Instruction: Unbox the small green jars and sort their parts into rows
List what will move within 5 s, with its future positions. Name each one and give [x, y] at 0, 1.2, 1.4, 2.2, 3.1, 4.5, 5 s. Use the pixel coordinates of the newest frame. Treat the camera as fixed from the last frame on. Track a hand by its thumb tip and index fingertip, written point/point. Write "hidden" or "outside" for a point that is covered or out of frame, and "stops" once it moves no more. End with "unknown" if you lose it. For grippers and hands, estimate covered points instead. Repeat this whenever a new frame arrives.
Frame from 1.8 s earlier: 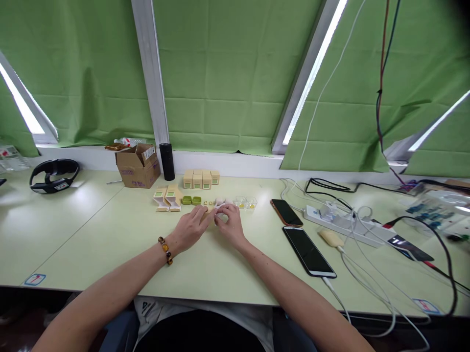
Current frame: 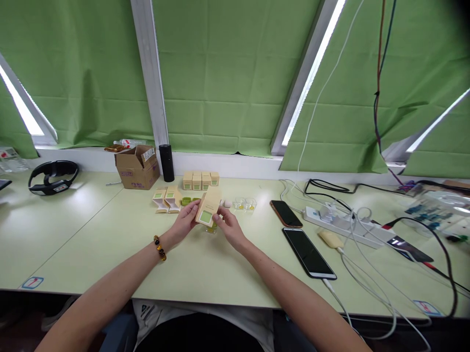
beige carton with green label: [209, 207] [211, 206] [211, 206] [214, 207] [216, 210] [192, 202] [170, 210]
left hand: [198, 204]/[205, 201] [207, 216]/[206, 200] [207, 218]/[206, 201] [207, 215]/[211, 205] [209, 218]/[210, 208] [190, 202]/[187, 204] [165, 214]/[161, 209]
right hand: [214, 214]/[209, 210] [214, 211]/[217, 206] [213, 212]/[217, 206] [218, 207]/[216, 205] [220, 207]/[217, 205] [223, 213]/[223, 204] [223, 212]/[223, 205]

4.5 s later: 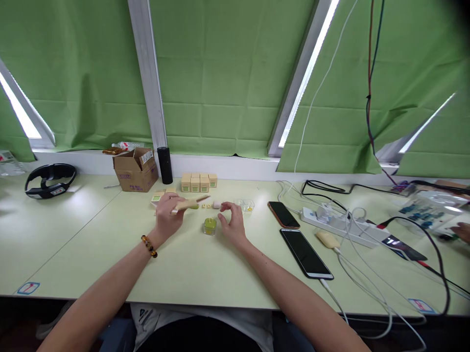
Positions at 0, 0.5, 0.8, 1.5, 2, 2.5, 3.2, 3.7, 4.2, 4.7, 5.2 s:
beige carton with green label: [189, 204] [168, 212] [167, 223] [172, 225] [162, 220] stops
green jar lid: [210, 223] [210, 223] [210, 223] [210, 223] [208, 222] [207, 223] [207, 223] [208, 222] [206, 211] [208, 215] [217, 210]
clear jar base: [210, 231] [210, 231] [210, 231] [210, 231] [208, 230] [207, 230] [207, 230] [208, 230] [209, 217] [210, 219] [220, 216]
left hand: [188, 204]/[185, 206] [163, 217]/[159, 212] [161, 225]/[156, 218] [179, 218]/[180, 208] [208, 232]/[210, 218] [181, 211]/[182, 196] [175, 208]/[177, 197] [209, 231]/[211, 218] [205, 212]/[208, 219] [209, 217]/[204, 211] [204, 214]/[205, 212]
right hand: [221, 214]/[221, 206] [221, 214]/[221, 207] [220, 215]/[219, 208] [223, 218]/[219, 209] [223, 225]/[216, 213] [221, 225]/[215, 214] [221, 223]/[215, 213] [222, 226]/[216, 213] [217, 225]/[213, 209] [204, 225]/[209, 209] [224, 211]/[221, 203]

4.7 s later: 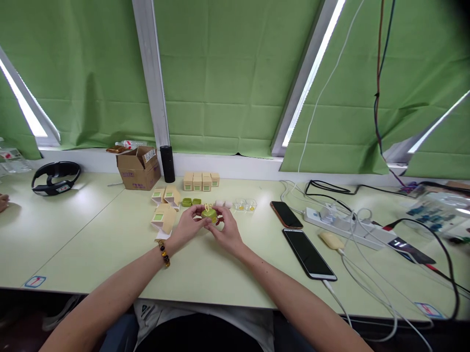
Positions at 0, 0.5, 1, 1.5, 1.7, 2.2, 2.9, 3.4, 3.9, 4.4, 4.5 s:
green jar lid: [210, 214] [219, 209] [217, 210] [214, 215] [211, 217] [203, 213] [197, 209] stops
clear jar base: [212, 218] [222, 215] [218, 216] [217, 213] [215, 212] [213, 215] [221, 209] [254, 203] [251, 207] [250, 202] [250, 202]
white inner cup: hidden hidden hidden hidden [215, 212] [209, 215] [203, 211] stops
left hand: [211, 216]/[207, 210] [206, 212]/[207, 211] [207, 213]/[208, 212] [211, 213]/[216, 212] [209, 212]/[214, 212] [201, 205]/[205, 210] stops
right hand: [206, 224]/[211, 208] [227, 210]/[223, 202] [226, 211]/[224, 202] [210, 222]/[218, 205] [208, 224]/[216, 207] [208, 223]/[213, 209] [218, 217]/[225, 201] [255, 210]/[254, 198] [255, 213]/[255, 209] [251, 207]/[255, 198] [250, 207]/[250, 203]

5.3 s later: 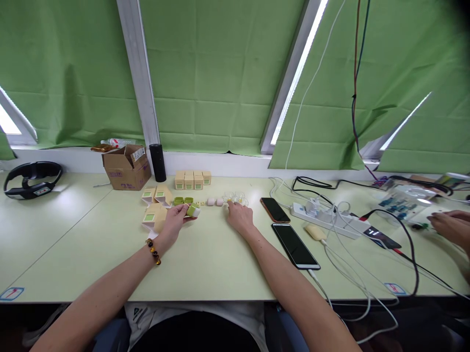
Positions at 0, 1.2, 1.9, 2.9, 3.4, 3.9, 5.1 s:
green jar lid: [191, 210] [191, 210] [192, 210] [198, 211] [204, 211] [200, 209] [200, 207]
left hand: [191, 203]/[194, 208] [191, 203]/[194, 208] [191, 204]/[194, 209] [195, 209]/[195, 206] [197, 219]/[201, 206] [199, 216]/[197, 204] [199, 211]/[197, 205]
right hand: [233, 212]/[230, 207] [244, 198]/[246, 191] [232, 201]/[233, 192] [196, 220]/[203, 207] [199, 219]/[202, 206] [200, 213]/[206, 201] [204, 210]/[207, 200]

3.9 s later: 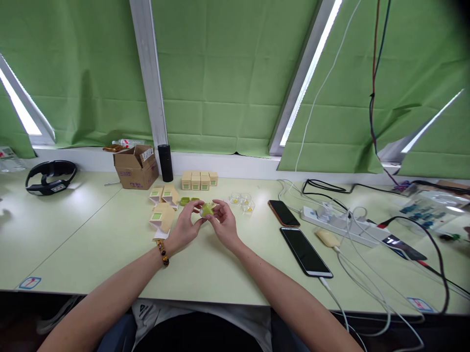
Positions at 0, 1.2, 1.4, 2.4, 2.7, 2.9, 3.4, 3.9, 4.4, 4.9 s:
green jar lid: [207, 209] [207, 208] [210, 206] [208, 212] [208, 211] [208, 210] [207, 209] [223, 204] [224, 201] [240, 195]
white inner cup: [203, 212] [203, 210] [205, 208] [205, 215] [206, 215] [205, 213] [201, 208] [188, 199] [197, 203] [227, 204]
left hand: [205, 217]/[204, 204] [206, 211]/[204, 205] [209, 219]/[207, 204] [203, 219]/[212, 211] [203, 218]/[212, 211] [203, 217]/[209, 209] [203, 209]/[204, 205] [186, 196]/[189, 198] [194, 199]/[196, 198] [229, 209]/[229, 208]
right hand: [207, 214]/[213, 202] [211, 210]/[214, 200] [212, 209]/[213, 202] [206, 214]/[203, 205] [208, 213]/[203, 206] [209, 211]/[203, 205] [203, 216]/[204, 205] [221, 205]/[222, 199] [222, 203]/[224, 196] [238, 196]/[242, 191]

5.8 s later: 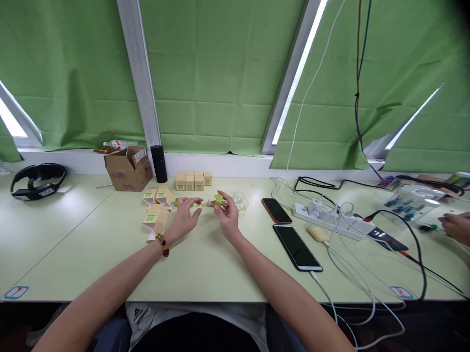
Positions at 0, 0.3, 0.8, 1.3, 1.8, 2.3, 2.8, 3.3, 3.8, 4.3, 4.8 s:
green jar lid: [219, 200] [202, 209] [198, 214] [195, 214] [198, 213] [199, 213] [198, 214] [198, 215] [198, 214] [197, 216] [194, 216]
left hand: [200, 208]/[203, 202] [191, 216]/[194, 204] [196, 219]/[198, 206] [197, 223]/[194, 207] [193, 218]/[192, 206] [194, 218]/[197, 207] [193, 215]/[193, 211] [195, 216]/[194, 217] [195, 219]/[193, 207] [197, 223]/[198, 206] [196, 221]/[195, 209]
right hand: [215, 204]/[218, 192] [202, 215]/[207, 200] [201, 221]/[201, 206] [198, 222]/[201, 206] [202, 220]/[201, 209] [197, 220]/[199, 206] [198, 220]/[197, 206] [198, 221]/[197, 208] [198, 221]/[196, 206] [202, 222]/[199, 205] [201, 220]/[196, 216]

